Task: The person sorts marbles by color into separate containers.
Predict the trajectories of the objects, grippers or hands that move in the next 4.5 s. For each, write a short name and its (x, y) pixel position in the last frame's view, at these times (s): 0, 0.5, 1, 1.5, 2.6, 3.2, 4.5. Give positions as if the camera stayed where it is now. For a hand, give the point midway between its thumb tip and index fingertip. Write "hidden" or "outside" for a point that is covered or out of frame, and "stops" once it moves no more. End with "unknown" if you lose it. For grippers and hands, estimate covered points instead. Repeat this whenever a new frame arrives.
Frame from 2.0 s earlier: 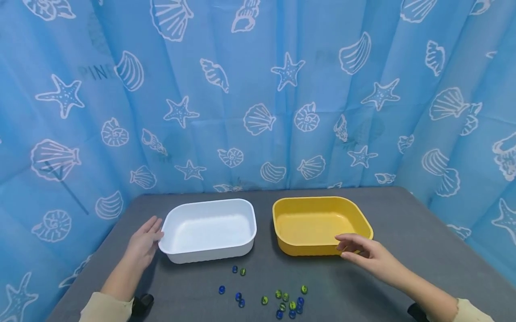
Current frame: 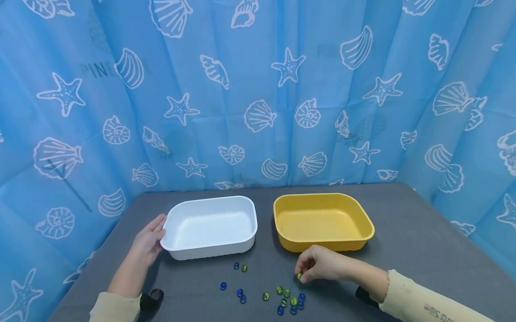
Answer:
green glass marble: (300, 276) (292, 256) (279, 236) (268, 221) (242, 217) hidden hidden
right hand: (303, 278) (295, 257) (282, 238) (271, 223) (246, 218) (253, 220) (289, 290)

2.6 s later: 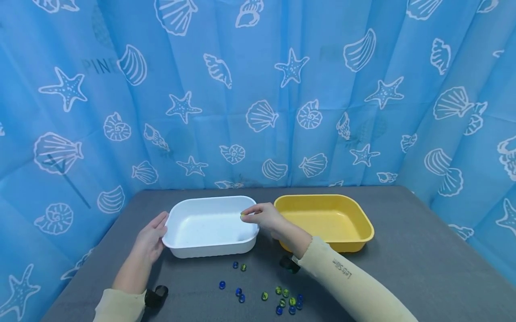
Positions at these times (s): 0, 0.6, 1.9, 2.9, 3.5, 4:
green glass marble: (278, 290) (278, 290) (278, 290) (280, 289) (276, 279) (270, 259)
right hand: (247, 218) (253, 219) (289, 290) (285, 287) (282, 279) (275, 259)

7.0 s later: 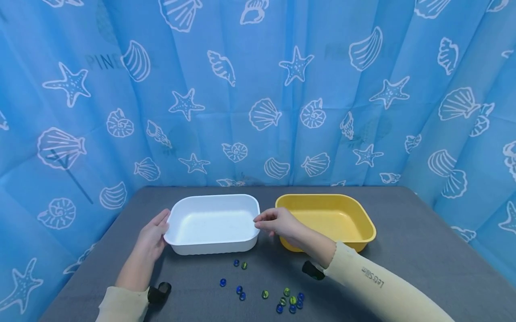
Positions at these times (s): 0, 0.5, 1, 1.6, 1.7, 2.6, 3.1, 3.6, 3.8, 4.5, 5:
green glass marble: (286, 292) (286, 292) (286, 292) (286, 292) (286, 292) (284, 289) (275, 277) (265, 254) (262, 246) (256, 230) (251, 220)
right hand: (259, 223) (272, 254) (286, 279) (292, 290) (291, 291) (289, 289) (280, 277) (269, 257) (266, 249) (261, 231) (255, 221)

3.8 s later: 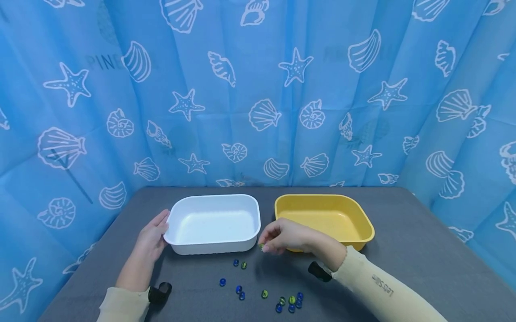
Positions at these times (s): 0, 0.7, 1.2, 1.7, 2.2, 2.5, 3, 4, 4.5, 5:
green glass marble: (261, 246) (256, 229) (250, 220) hidden hidden hidden hidden hidden hidden hidden
green glass marble: (264, 293) (264, 293) (264, 293) (264, 293) (264, 293) (264, 293) (264, 293) (264, 293) (265, 294) (266, 276)
right hand: (266, 248) (260, 231) (254, 220) (254, 218) (263, 245) (271, 265) (273, 286) (269, 292) (270, 291) (270, 278)

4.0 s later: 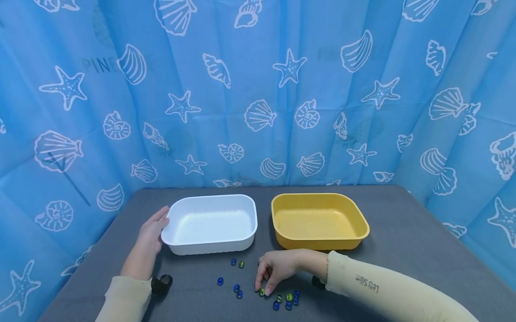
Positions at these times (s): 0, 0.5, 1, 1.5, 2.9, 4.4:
green glass marble: (262, 292) (262, 292) (262, 274) (254, 250) hidden hidden
right hand: (267, 291) (267, 289) (267, 276) (258, 250) (248, 218) (248, 265)

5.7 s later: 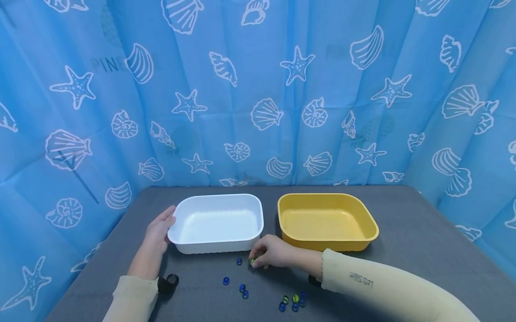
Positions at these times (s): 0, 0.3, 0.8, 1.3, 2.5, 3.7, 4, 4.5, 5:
green glass marble: (252, 262) (253, 254) (251, 232) (248, 222) hidden hidden hidden hidden hidden
green glass marble: (285, 300) (285, 300) (285, 300) (285, 300) (285, 300) (285, 300) (285, 300) (283, 299) (276, 284)
right hand: (256, 263) (257, 256) (255, 235) (252, 224) (265, 244) (289, 296) (289, 297) (288, 296) (281, 284)

